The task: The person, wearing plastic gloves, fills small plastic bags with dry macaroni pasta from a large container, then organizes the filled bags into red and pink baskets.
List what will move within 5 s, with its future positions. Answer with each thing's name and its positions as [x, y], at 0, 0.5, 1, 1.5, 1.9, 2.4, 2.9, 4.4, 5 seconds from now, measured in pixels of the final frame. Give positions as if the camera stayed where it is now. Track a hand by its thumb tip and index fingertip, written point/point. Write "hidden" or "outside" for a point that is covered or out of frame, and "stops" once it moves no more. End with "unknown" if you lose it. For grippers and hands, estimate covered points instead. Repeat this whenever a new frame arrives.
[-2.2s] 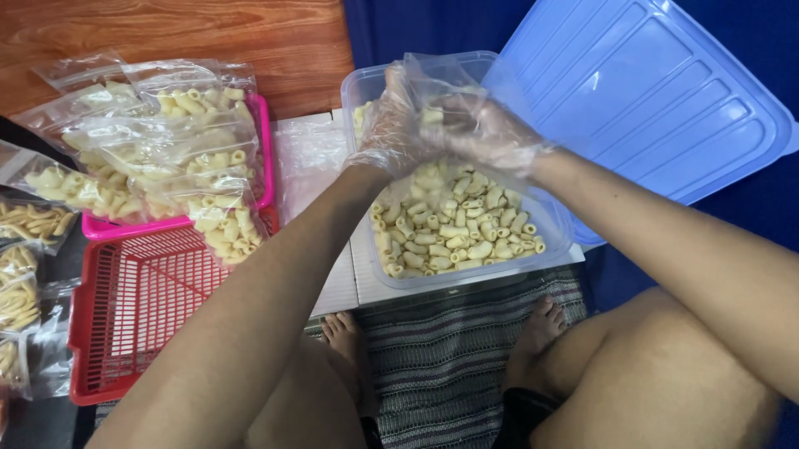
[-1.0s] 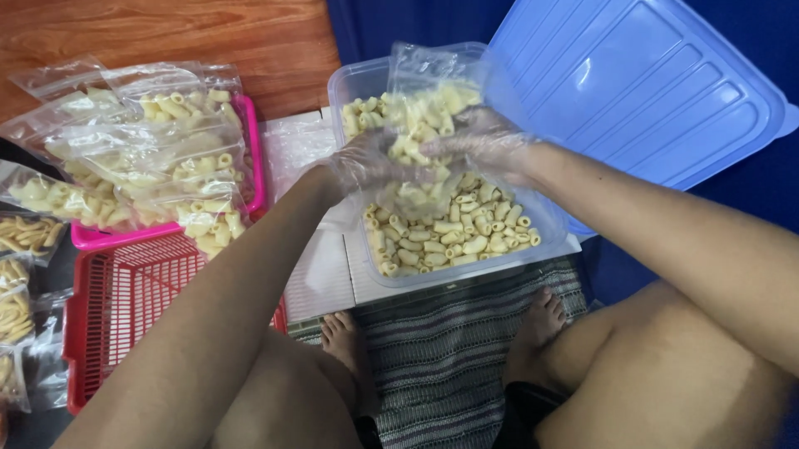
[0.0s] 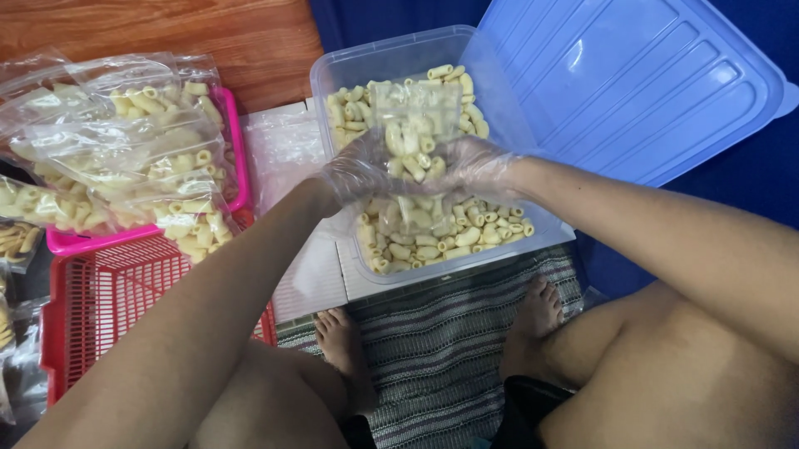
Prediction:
clear zip bag of macaroni: [413, 147] [417, 139] [418, 137] [418, 167] [412, 171] stops
left hand: [417, 176]/[406, 144] [413, 195]/[409, 154] [430, 199]/[416, 158] [421, 151]/[406, 123] [408, 129]/[397, 97] [410, 132]/[401, 132] [409, 128]/[409, 126] [398, 130]/[392, 121] [417, 137]/[418, 139]
right hand: [418, 197]/[417, 169] [421, 193]/[427, 155] [404, 178]/[432, 168] [420, 125]/[425, 124] [421, 142]/[427, 69] [421, 127]/[424, 114] [423, 129]/[429, 121] [459, 130]/[453, 143] [444, 139]/[442, 133]

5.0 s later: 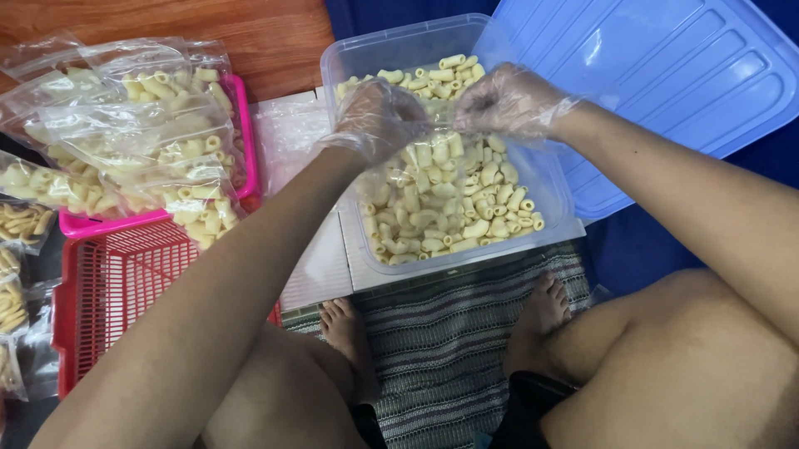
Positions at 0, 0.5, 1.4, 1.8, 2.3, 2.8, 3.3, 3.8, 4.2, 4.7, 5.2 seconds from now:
clear zip bag of macaroni: [422, 168] [426, 176] [320, 133] [177, 183] [176, 233] [177, 223] [164, 220] [173, 220] [173, 220] [159, 238] [177, 268]
clear zip bag of macaroni: hidden hidden hidden hidden [140, 166] [140, 166] [140, 166] [136, 177] [147, 183] [71, 193] [140, 241]
left hand: [430, 128]/[431, 129] [428, 124]/[430, 130] [248, 123]/[220, 82] [166, 176]/[187, 152] [183, 275]/[176, 224] [172, 244]/[138, 199] [177, 230]/[137, 177] [176, 250]/[148, 189] [188, 239]/[139, 164] [164, 271]/[116, 210] [157, 288]/[135, 257]
right hand: [457, 130]/[455, 124] [438, 137]/[445, 128] [309, 99]/[311, 77] [187, 167]/[167, 144] [196, 209]/[175, 206] [201, 208]/[173, 201] [174, 210]/[177, 201] [173, 164]/[161, 163] [181, 176]/[170, 170] [145, 131]/[88, 129] [189, 204]/[174, 203]

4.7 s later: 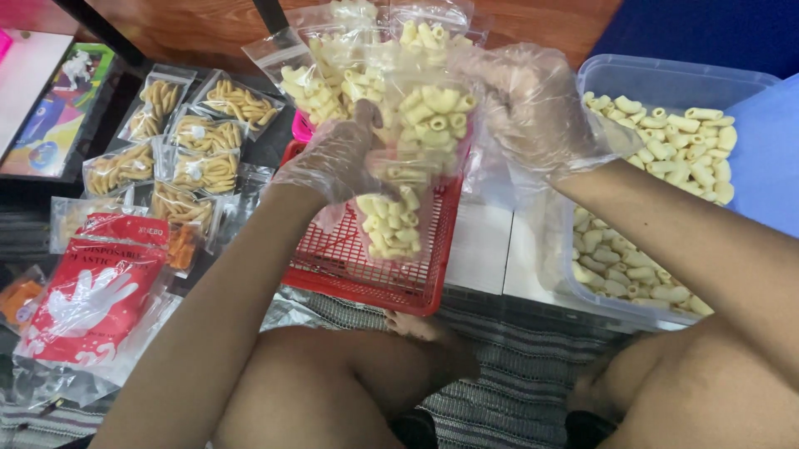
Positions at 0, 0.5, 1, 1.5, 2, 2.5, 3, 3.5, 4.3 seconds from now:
clear zip bag of macaroni: [402, 175] [412, 208] [402, 217] [402, 210] [393, 208] [400, 203] [400, 203] [409, 240] [416, 226]
clear zip bag of macaroni: [391, 223] [391, 223] [391, 223] [391, 223] [391, 223] [391, 223] [391, 223] [402, 266] [413, 259]
clear zip bag of macaroni: [433, 115] [421, 174] [416, 193] [402, 186] [376, 180] [384, 192] [384, 192] [384, 192] [413, 194]
clear zip bag of macaroni: hidden [418, 124] [418, 124] [422, 119] [422, 114] [434, 141] [421, 164] [421, 172] [423, 174]
left hand: [394, 205]/[380, 136] [397, 219]/[384, 183] [391, 215]/[382, 201] [401, 224]/[396, 197] [391, 231]/[400, 186] [351, 291]/[343, 146] [363, 281]/[353, 193] [381, 256]/[365, 185] [397, 226]/[388, 139]
right hand: [486, 82]/[451, 63] [442, 156]/[428, 149] [444, 156]/[431, 152] [456, 125]/[462, 129] [459, 92]/[457, 99] [455, 131]/[444, 125] [432, 143]/[424, 145] [439, 155]/[440, 164] [439, 150]/[449, 156]

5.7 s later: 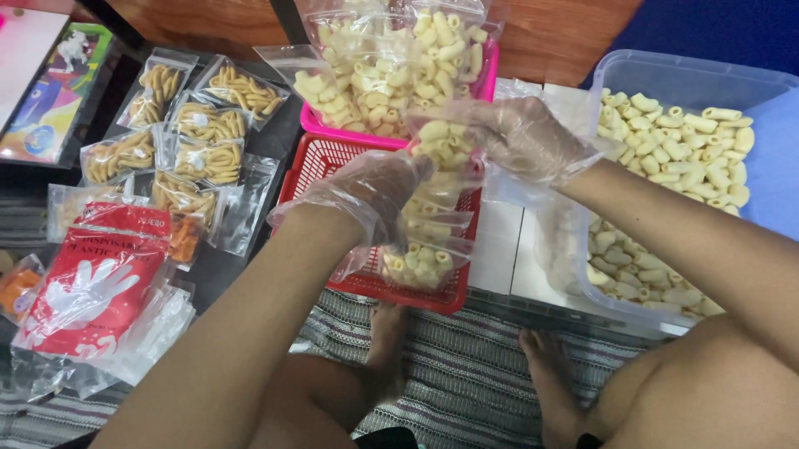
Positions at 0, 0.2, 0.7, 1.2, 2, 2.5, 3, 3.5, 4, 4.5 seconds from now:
clear zip bag of macaroni: [437, 193] [435, 194] [418, 200] [422, 204] [439, 201] [445, 205] stops
clear zip bag of macaroni: [443, 178] [441, 179] [442, 179] [429, 180] [439, 179] [441, 182] [461, 177] stops
clear zip bag of macaroni: [443, 141] [441, 148] [445, 144] [432, 154] [437, 157] [438, 155] [451, 150] stops
red plastic basket: [378, 223] [378, 223] [378, 223] [376, 222] [384, 222] [387, 224] [399, 217] stops
clear zip bag of macaroni: [447, 44] [447, 44] [447, 44] [447, 44] [447, 44] [447, 44] [447, 44] [456, 29] [440, 33] [447, 40]
clear zip bag of macaroni: [378, 91] [378, 91] [378, 91] [378, 91] [378, 91] [378, 91] [403, 76] [426, 75] [430, 61] [440, 60]
left hand: [396, 246]/[421, 181] [404, 257]/[432, 144] [410, 246]/[381, 133] [394, 275]/[406, 213] [393, 303]/[421, 254] [385, 255]/[375, 232] [366, 59]/[392, 47] [402, 37]/[409, 14] [438, 62]/outside [431, 80]/[417, 20]
right hand: [465, 132]/[444, 102] [463, 149]/[441, 128] [472, 126]/[446, 109] [443, 263]/[401, 146] [447, 251]/[426, 129] [453, 254]/[428, 129] [474, 111]/[468, 58] [450, 57]/[477, 23] [460, 37]/[481, 27] [477, 30]/[479, 20]

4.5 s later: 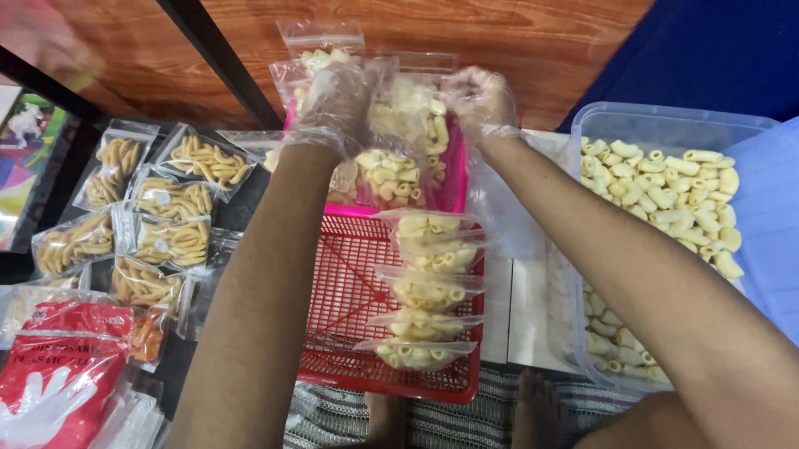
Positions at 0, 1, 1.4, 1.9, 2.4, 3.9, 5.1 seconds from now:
clear zip bag of macaroni: [412, 106] [418, 94] [419, 92] [424, 91] [423, 102] [434, 103] [418, 93]
left hand: [399, 151]/[378, 92] [451, 114]/[413, 57] [437, 95]/[382, 45] [397, 64]/[391, 49] [364, 76]/[355, 25] [420, 65]/[434, 70] [402, 77]/[387, 43]
right hand: [441, 93]/[443, 84] [491, 50]/[444, 79] [472, 54]/[445, 89] [432, 106]/[447, 63] [434, 119]/[431, 98] [424, 125]/[452, 71] [405, 119]/[435, 67]

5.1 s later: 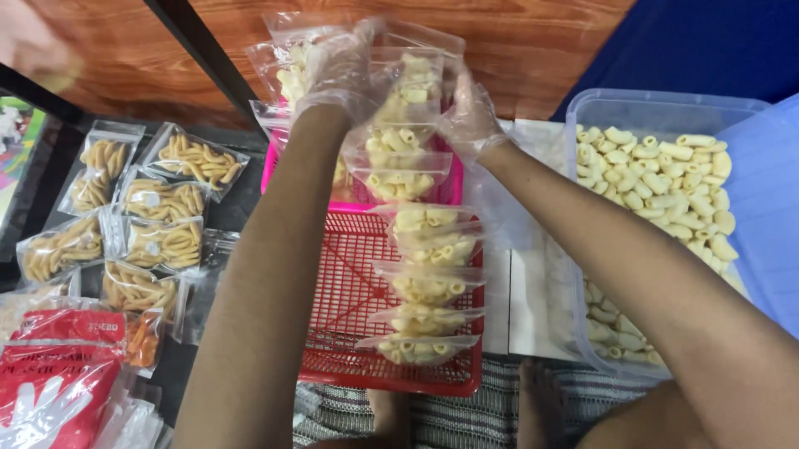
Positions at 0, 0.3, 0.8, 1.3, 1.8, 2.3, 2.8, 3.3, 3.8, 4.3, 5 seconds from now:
clear zip bag of macaroni: hidden hidden hidden [328, 169] [309, 181] [344, 179] [392, 176] [393, 168] [406, 179] [394, 177] [394, 177]
left hand: [400, 72]/[384, 38] [370, 87]/[408, 43] [373, 68]/[401, 43] [374, 87]/[340, 109] [313, 179]/[325, 143] [305, 172]/[328, 141] [399, 146]/[412, 144] [394, 137]/[394, 129] [398, 187]/[433, 153] [358, 113]/[364, 101] [302, 84]/[301, 63]
right hand: [403, 115]/[432, 61] [415, 117]/[447, 63] [425, 99]/[453, 55] [411, 146]/[415, 89] [434, 102]/[422, 81] [414, 150]/[409, 98] [413, 141]/[421, 91] [414, 138]/[421, 96] [411, 134]/[422, 98] [403, 123]/[399, 76] [400, 160]/[405, 131]

